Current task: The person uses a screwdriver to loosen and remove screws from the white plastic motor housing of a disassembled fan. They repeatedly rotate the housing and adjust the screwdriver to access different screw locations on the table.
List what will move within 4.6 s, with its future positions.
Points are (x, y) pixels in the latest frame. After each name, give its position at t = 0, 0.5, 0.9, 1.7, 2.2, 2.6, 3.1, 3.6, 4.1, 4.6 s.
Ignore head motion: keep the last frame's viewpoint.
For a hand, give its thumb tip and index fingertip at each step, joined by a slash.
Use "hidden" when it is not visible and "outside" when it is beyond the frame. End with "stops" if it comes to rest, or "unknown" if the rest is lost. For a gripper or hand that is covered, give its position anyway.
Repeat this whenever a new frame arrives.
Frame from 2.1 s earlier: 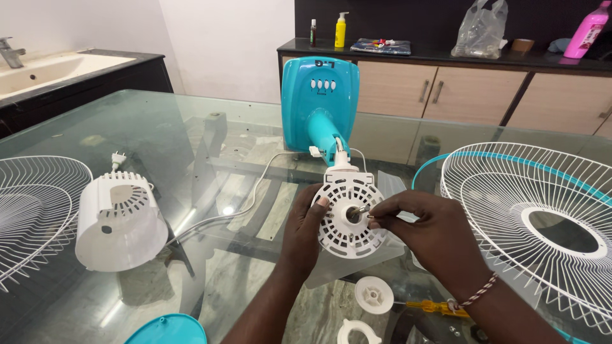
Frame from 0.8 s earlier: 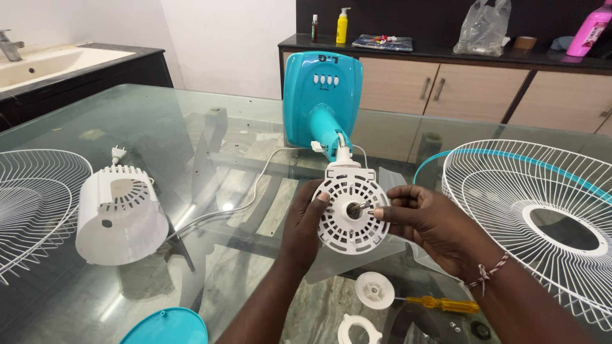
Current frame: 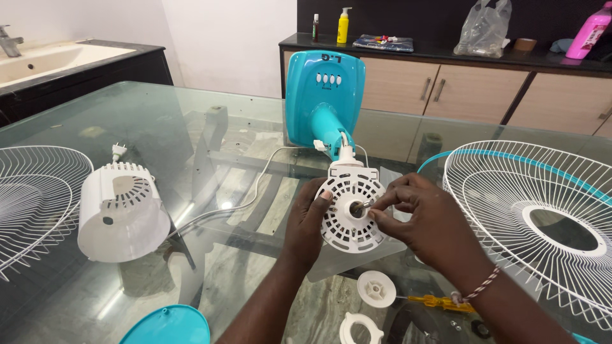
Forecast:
yellow-handled screwdriver: (438, 302) (438, 302) (438, 302) (438, 302) (438, 302) (445, 306) (461, 262) (419, 242) (407, 241) (388, 240)
right hand: (366, 217)/(374, 208) (378, 213)/(379, 215) (377, 213)/(377, 216) (375, 206)/(379, 202) (406, 232)/(412, 227) (463, 327)/(457, 298) (470, 273)/(475, 256) (426, 254)/(433, 233) (415, 254)/(424, 235) (395, 256)/(390, 222)

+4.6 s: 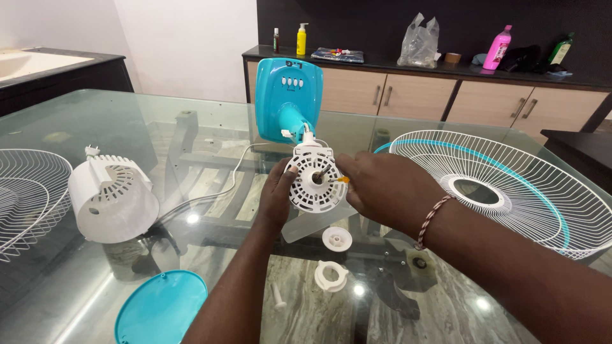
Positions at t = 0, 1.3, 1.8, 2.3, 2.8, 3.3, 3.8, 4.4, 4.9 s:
yellow-handled screwdriver: (344, 180) (343, 174) (337, 173) (336, 169) (346, 172) (338, 172) (339, 173) (338, 174) (337, 178)
left hand: (294, 169)/(302, 161) (291, 172)/(290, 143) stops
right hand: (350, 193)/(346, 171) (343, 183)/(355, 172) (349, 174)/(366, 175) (339, 171)/(358, 172) (344, 180)/(353, 167) (337, 173)/(361, 174) (337, 178)/(349, 173) (345, 180)/(347, 175) (340, 186)/(341, 171)

